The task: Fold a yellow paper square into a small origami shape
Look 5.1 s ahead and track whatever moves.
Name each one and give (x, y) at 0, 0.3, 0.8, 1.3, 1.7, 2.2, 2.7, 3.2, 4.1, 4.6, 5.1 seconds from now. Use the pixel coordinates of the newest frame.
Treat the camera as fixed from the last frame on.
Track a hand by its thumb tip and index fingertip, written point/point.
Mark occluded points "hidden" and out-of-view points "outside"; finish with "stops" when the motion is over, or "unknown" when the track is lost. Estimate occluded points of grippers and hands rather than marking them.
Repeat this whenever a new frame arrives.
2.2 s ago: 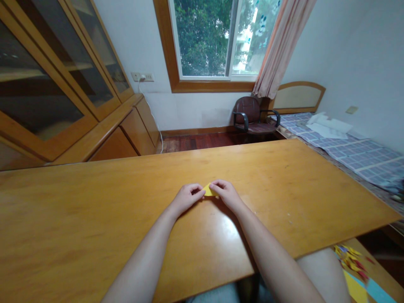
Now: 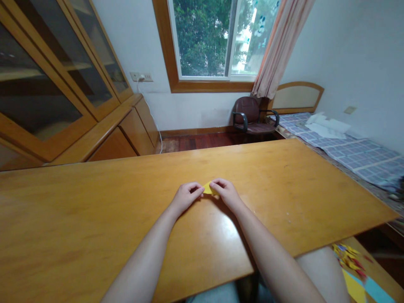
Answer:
yellow origami paper: (208, 189) (208, 190) (208, 189) (208, 189) (208, 189) (208, 189) (207, 188) (207, 188) (207, 185) (205, 183) (203, 180)
left hand: (204, 189)/(203, 196) (204, 189)/(203, 196) (204, 189)/(202, 195) (204, 190)/(202, 195) (204, 190)/(202, 196) (204, 190)/(202, 196) (204, 189)/(202, 196) (204, 189)/(203, 196) (203, 188)/(201, 193) (199, 185)/(198, 190) (196, 182)/(195, 187)
right hand: (211, 184)/(210, 187) (210, 184)/(210, 188) (210, 185)/(210, 187) (210, 185)/(210, 187) (211, 184)/(210, 187) (211, 184)/(211, 188) (211, 184)/(210, 187) (211, 184)/(210, 187) (206, 191)/(206, 182) (209, 187)/(210, 180) (215, 181)/(217, 176)

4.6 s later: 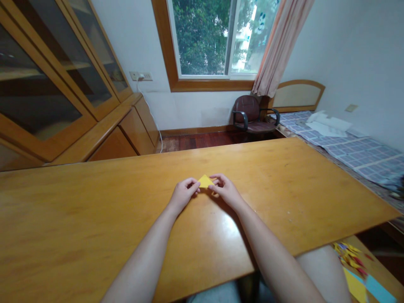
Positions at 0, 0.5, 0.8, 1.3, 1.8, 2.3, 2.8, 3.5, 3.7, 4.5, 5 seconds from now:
yellow origami paper: (205, 182) (203, 179) (206, 185) (208, 187) (206, 192) stops
left hand: (200, 184)/(199, 189) (197, 181)/(195, 186) (202, 186)/(201, 191) (204, 188)/(203, 192) (204, 188)/(206, 184) stops
right hand: (210, 186)/(211, 179) (216, 180)/(218, 175) (212, 182)/(210, 183) (211, 183)/(211, 187) stops

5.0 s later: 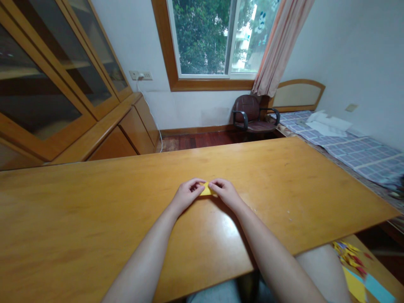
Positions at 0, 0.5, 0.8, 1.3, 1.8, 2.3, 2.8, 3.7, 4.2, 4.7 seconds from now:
yellow origami paper: (206, 190) (207, 187) (208, 184) (208, 184) (205, 181) (203, 182) (208, 177) (204, 180) (202, 178) (207, 184)
left hand: (204, 188)/(205, 185) (205, 188)/(204, 193) (205, 188)/(204, 193) (205, 187)/(203, 192) (202, 184)/(200, 188) (204, 187)/(204, 190) (198, 181)/(198, 186) (203, 186)/(201, 191) (201, 184)/(199, 189) (205, 189)/(202, 195)
right hand: (210, 185)/(208, 188) (210, 184)/(210, 186) (207, 190)/(207, 184) (208, 190)/(208, 184) (211, 184)/(214, 179) (210, 185)/(213, 181) (216, 181)/(220, 177) (211, 183)/(215, 179) (217, 179)/(219, 174) (208, 190)/(209, 176)

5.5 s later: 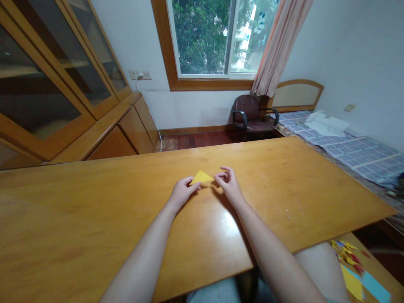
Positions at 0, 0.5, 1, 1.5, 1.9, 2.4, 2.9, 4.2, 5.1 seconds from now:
yellow origami paper: (202, 178) (204, 181) (206, 180) (210, 176) (206, 181) (212, 174) (209, 180) (209, 177) (203, 187)
left hand: (200, 184)/(199, 188) (204, 187)/(203, 190) (202, 186)/(202, 190) (196, 180)/(195, 180) (202, 186)/(201, 190) (191, 177)/(191, 180) (202, 186)/(201, 190) (200, 185)/(200, 189) (200, 183)/(200, 183)
right hand: (216, 178)/(221, 170) (209, 187)/(208, 178) (211, 184)/(214, 176) (215, 180)/(220, 173) (210, 184)/(214, 176) (216, 179)/(221, 173) (209, 186)/(212, 175) (214, 181)/(214, 174) (210, 189)/(210, 174)

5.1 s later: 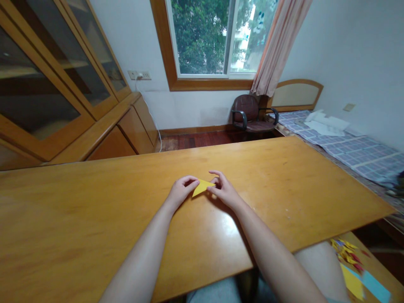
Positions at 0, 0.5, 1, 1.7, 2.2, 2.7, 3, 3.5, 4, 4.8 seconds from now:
right hand: (209, 189)/(210, 174) (213, 182)/(214, 171) (215, 180)/(214, 172) (213, 182)/(214, 173) (214, 180)/(214, 173) (209, 185)/(206, 180) (209, 186)/(205, 181) (209, 186)/(205, 182) (211, 187)/(208, 188) (205, 193)/(201, 191)

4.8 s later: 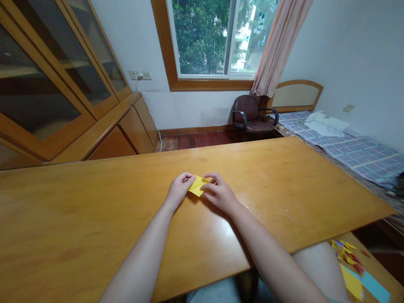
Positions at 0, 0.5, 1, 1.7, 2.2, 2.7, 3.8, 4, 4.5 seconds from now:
yellow origami paper: (198, 186) (199, 183) (199, 183) (202, 179) (204, 183) (204, 181) (204, 180) (204, 182) (202, 184)
left hand: (196, 178)/(194, 180) (194, 177)/(191, 179) (194, 177)/(191, 179) (194, 180)/(197, 178) (198, 189)/(201, 180) (194, 187)/(199, 181) (203, 189)/(200, 187) stops
right hand: (205, 193)/(201, 191) (210, 187)/(206, 188) (208, 189)/(204, 189) (213, 182)/(209, 182) (214, 182)/(210, 182) (212, 186)/(205, 182) (210, 185)/(208, 187) (208, 187)/(207, 188) (206, 189)/(206, 191)

